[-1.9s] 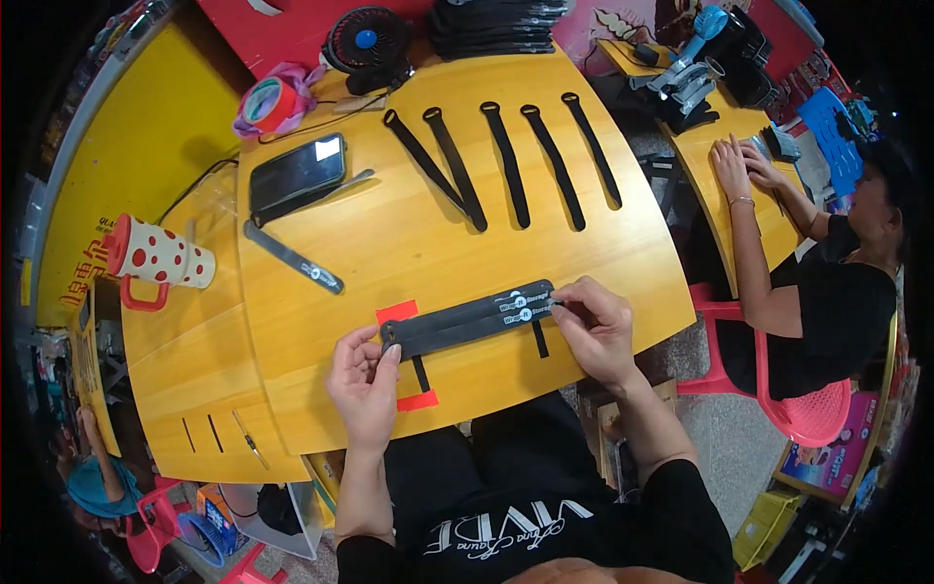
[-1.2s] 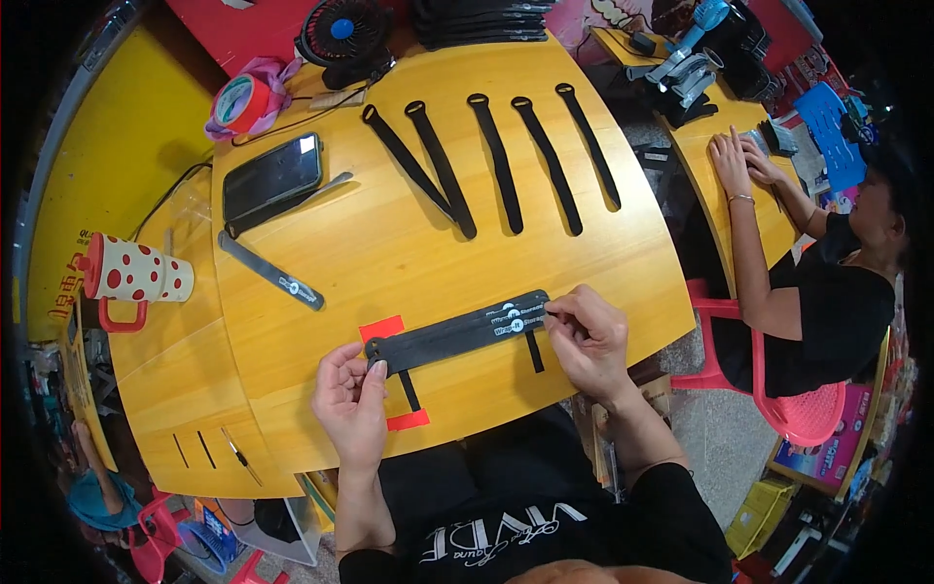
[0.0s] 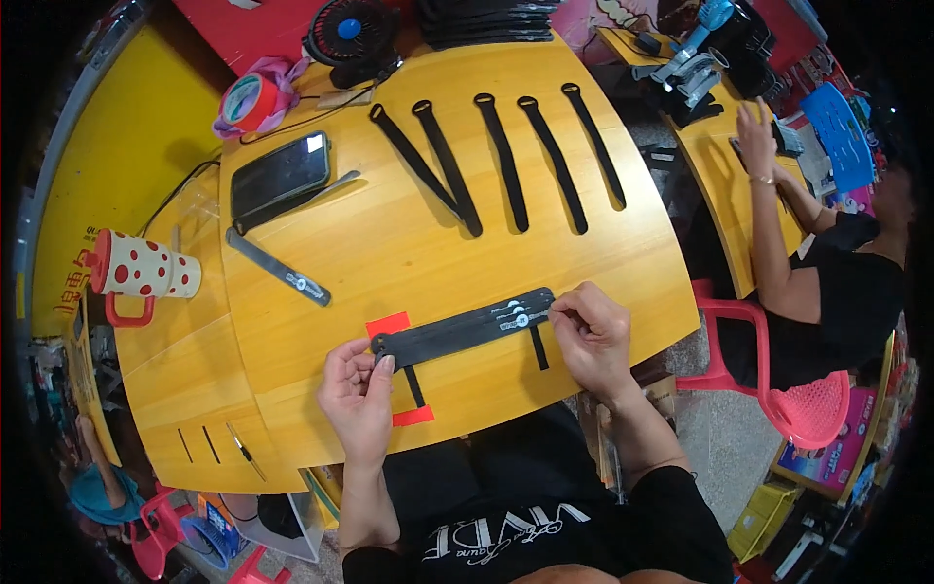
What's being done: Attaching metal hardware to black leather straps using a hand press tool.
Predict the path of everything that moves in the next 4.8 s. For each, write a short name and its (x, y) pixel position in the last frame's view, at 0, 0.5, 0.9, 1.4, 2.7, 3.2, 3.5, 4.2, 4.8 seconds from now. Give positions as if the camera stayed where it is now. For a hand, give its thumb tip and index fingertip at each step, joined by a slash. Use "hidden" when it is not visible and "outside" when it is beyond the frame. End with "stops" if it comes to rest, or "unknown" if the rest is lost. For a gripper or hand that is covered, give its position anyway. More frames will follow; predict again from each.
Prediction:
black strap with white logo: (277, 269) (277, 269) (277, 269) (277, 269) (277, 269) (272, 291) (314, 313) (479, 385) (481, 365)
left hand: (387, 359)/(367, 340) (400, 358)/(373, 339) (394, 354)/(369, 338) (394, 369)/(381, 347) (375, 343)/(366, 322) (307, 278)/(310, 272) (370, 407)/(375, 397) (411, 405)/(415, 400) (397, 385)/(388, 370)
right hand: (561, 313)/(560, 313) (566, 308)/(567, 311) (566, 307)/(566, 312) (565, 302)/(563, 302) (558, 253)/(558, 247) (562, 279)/(560, 271) (539, 385)/(547, 369) (577, 357)/(580, 358) (571, 335)/(570, 332)

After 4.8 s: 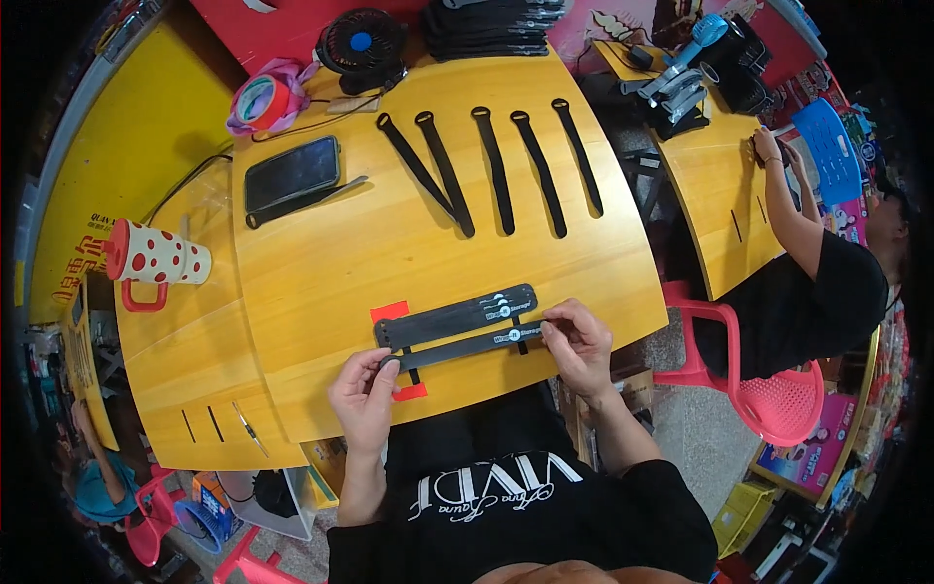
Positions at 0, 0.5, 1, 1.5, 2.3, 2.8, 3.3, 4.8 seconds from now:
black strap with white logo: (467, 347) (463, 351) (461, 337) (461, 334) (462, 332) (459, 333) (465, 331) (461, 321)
left hand: (394, 365)/(386, 352) (391, 371)/(384, 356) (387, 362)/(381, 354) (386, 356)/(379, 349) (390, 357)/(385, 349) (388, 355)/(383, 346) (396, 348)/(385, 342) (429, 361)/(394, 328)
right hand: (546, 325)/(545, 322) (543, 328)/(542, 323) (549, 321)/(550, 320) (547, 318)/(546, 317) (544, 314)/(545, 315) (543, 312)/(545, 317) (544, 305)/(546, 311) (520, 338)/(521, 301)

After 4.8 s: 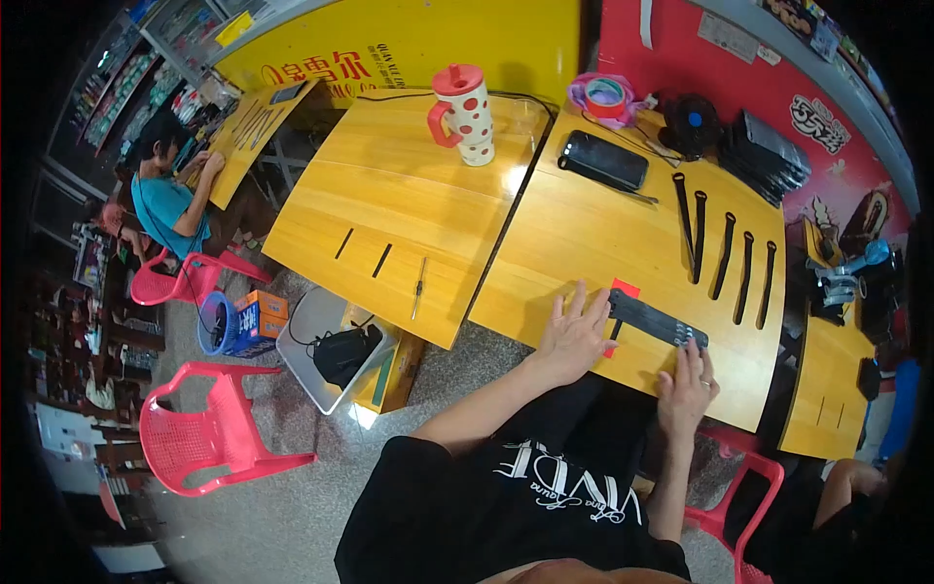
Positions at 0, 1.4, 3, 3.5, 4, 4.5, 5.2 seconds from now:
black strap with white logo: (686, 226) (686, 226) (679, 204) (629, 403) (649, 360) (648, 343) (645, 342)
thin metal craft knife: (419, 288) (733, 361) (722, 191) stops
left hand: (608, 344)/(603, 304) (615, 349)/(617, 339) (569, 297)/(568, 288) (589, 394)/(592, 388) (599, 343)/(599, 341) (591, 324)/(592, 317) (586, 325)/(587, 316)
right hand: (664, 377)/(685, 350) (729, 387)/(728, 383) (686, 224)/(689, 226) (669, 425)/(673, 423) (695, 381)/(700, 377) (694, 368)/(698, 362) (695, 365)/(698, 365)

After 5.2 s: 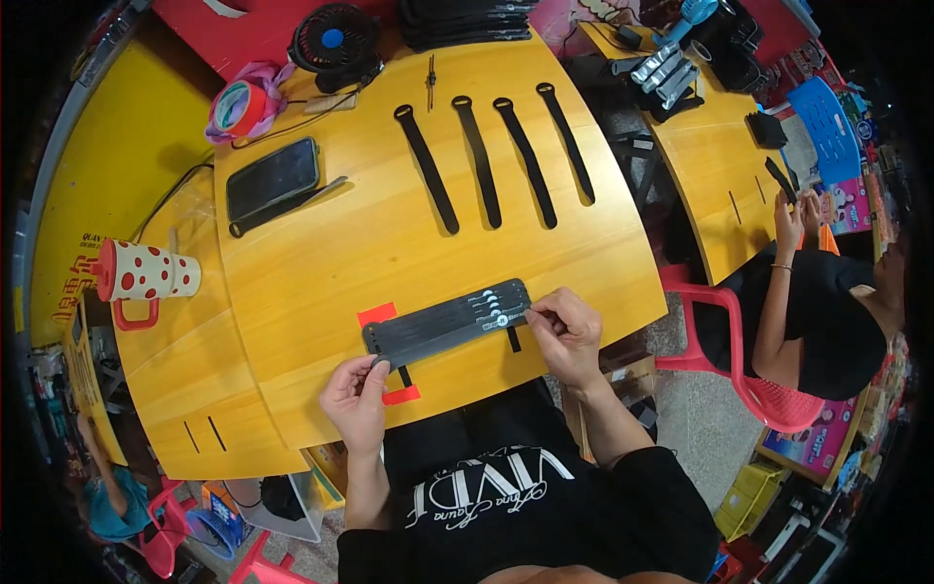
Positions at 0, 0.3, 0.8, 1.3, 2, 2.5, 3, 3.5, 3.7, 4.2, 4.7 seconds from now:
black strap with white logo: (452, 339) (454, 336) (452, 335) (453, 334) (459, 331) (455, 333) (456, 333) (454, 324) (462, 312) (447, 334) (447, 334)
left hand: (383, 366)/(376, 358) (381, 362)/(375, 356) (380, 360)/(372, 353) (383, 361)/(376, 355) (394, 354)/(381, 344) (391, 355)/(376, 347) (391, 353)/(377, 346) (382, 342)/(378, 337) (387, 326)/(385, 321) (340, 302)/(337, 296) (343, 182)/(338, 176)
right hand: (536, 309)/(538, 309) (533, 311)/(537, 312) (532, 310)/(537, 310) (534, 308)/(537, 311) (539, 305)/(542, 310) (537, 306)/(541, 310) (541, 306)/(542, 307) (533, 294)/(534, 299) (544, 284)/(545, 287) (800, 433)/(805, 431) outside

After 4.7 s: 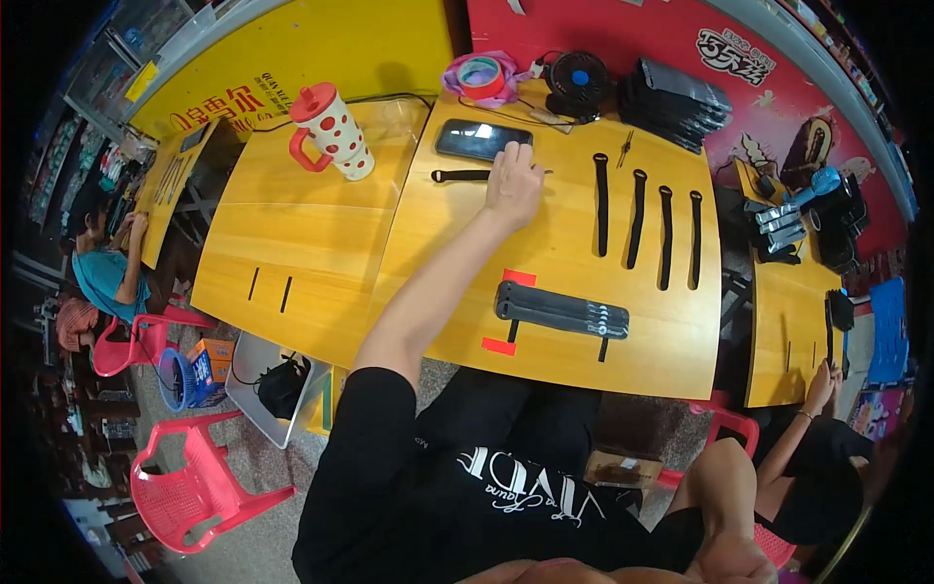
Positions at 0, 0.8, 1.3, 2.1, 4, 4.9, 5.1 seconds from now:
black strap with white logo: (487, 175) (512, 403) (561, 363) (560, 332) stops
left hand: (533, 179)/(531, 174) (530, 422)/(541, 406) (491, 350)/(491, 352) (492, 324)/(491, 323) (493, 324)/(493, 322) (502, 322)/(496, 312) (502, 322)/(495, 311)
right hand: outside (573, 431)/(576, 425) (618, 378)/(619, 379) (620, 349)/(622, 346) (620, 345)/(622, 345) stops

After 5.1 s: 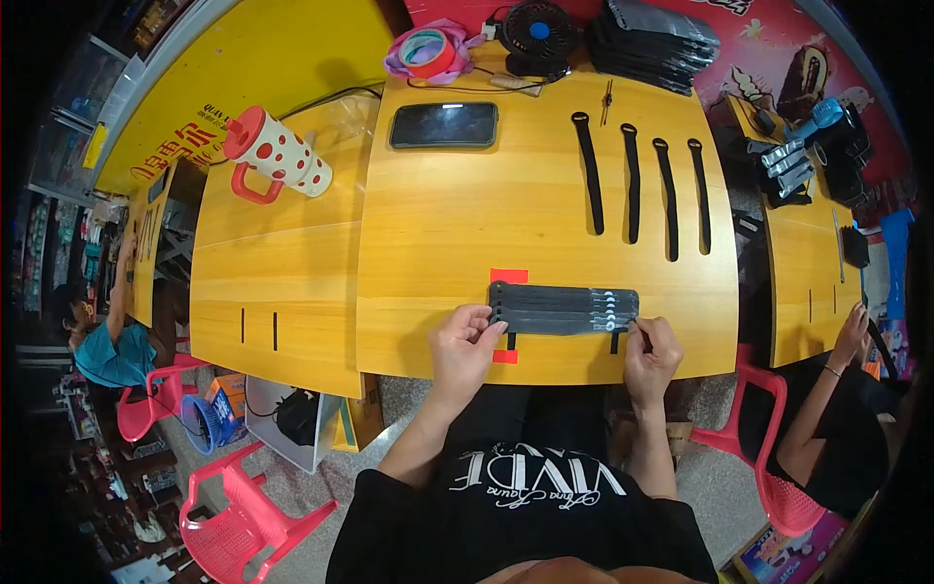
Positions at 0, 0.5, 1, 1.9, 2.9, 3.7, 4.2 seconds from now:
black strap with white logo: (591, 172) (591, 172) (591, 172) (591, 172) (591, 172) (542, 257) (573, 392)
left hand: (500, 323)/(491, 312) (502, 325)/(492, 315) (493, 324)/(491, 318) (576, 370)/(574, 331) (585, 357)/(582, 321) (501, 349)/(498, 317) (497, 381)/(505, 376)
right hand: (637, 324)/(638, 323) (638, 325)/(639, 324) (636, 322)/(635, 322) (633, 322)/(634, 324) (634, 332)/(641, 317) (575, 288)/(579, 284) (619, 387)/(620, 376)

